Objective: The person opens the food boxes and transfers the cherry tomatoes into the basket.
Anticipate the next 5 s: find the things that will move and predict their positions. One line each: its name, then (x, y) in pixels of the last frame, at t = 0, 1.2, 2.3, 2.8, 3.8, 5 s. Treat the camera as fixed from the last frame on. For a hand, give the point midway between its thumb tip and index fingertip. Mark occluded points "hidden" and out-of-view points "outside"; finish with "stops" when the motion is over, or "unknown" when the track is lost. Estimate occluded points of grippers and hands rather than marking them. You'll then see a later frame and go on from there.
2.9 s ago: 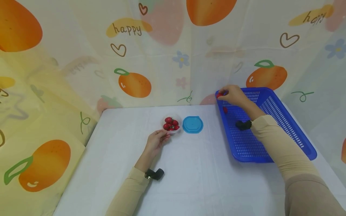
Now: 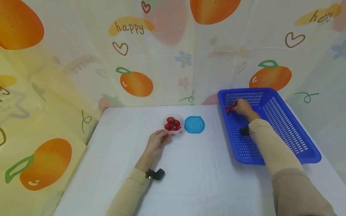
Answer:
right hand: (229, 108) (226, 88) (195, 96) (183, 103) (168, 119) (167, 123)

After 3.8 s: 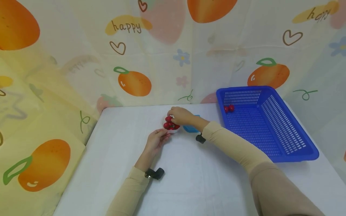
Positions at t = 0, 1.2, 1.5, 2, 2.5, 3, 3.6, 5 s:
red cherry tomato: (169, 119) (168, 120) (169, 120) (170, 116) (177, 110) (184, 102) (194, 92) (231, 92)
right hand: (167, 118) (166, 122) (165, 121) (166, 118) (172, 112) (179, 104) (189, 94) (226, 92)

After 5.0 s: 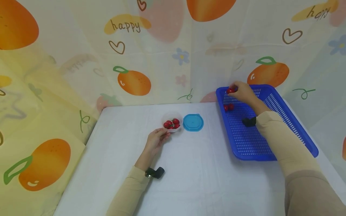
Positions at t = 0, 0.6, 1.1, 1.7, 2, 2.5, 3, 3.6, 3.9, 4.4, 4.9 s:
red cherry tomato: (230, 91) (237, 96) (238, 99) (236, 104) stops
right hand: (226, 91) (232, 97) (234, 100) (233, 105) (233, 106) (233, 102) (227, 92) (206, 91) (196, 94) (180, 102) (170, 113)

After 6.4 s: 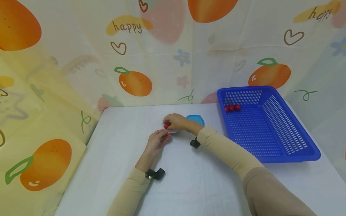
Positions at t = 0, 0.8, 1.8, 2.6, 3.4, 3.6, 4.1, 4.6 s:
red cherry tomato: (167, 125) (177, 111) (211, 88) (235, 93) (246, 103) (245, 104) (243, 107) (244, 109)
right hand: (162, 126) (172, 112) (207, 89) (230, 94) (242, 106) (241, 107) (240, 107) (239, 101)

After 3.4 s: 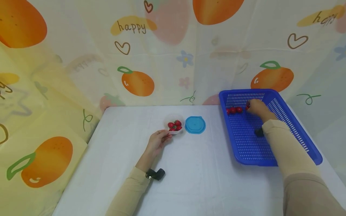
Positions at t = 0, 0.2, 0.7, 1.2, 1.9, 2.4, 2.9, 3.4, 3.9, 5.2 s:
right hand: (244, 108) (243, 109) (242, 109) (241, 103) (228, 94) (210, 95) (193, 102) (179, 113) (173, 123) (170, 128)

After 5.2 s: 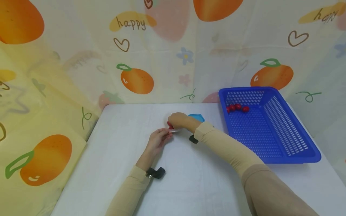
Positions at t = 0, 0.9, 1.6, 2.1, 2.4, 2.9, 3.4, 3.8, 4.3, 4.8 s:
red cherry tomato: hidden hidden (179, 121) (186, 107) (191, 101) (202, 94) (216, 91) (229, 88) (240, 92) (249, 96)
right hand: (170, 126) (171, 126) (175, 120) (182, 110) (186, 105) (197, 97) (212, 92) (224, 89) (236, 92) (244, 96)

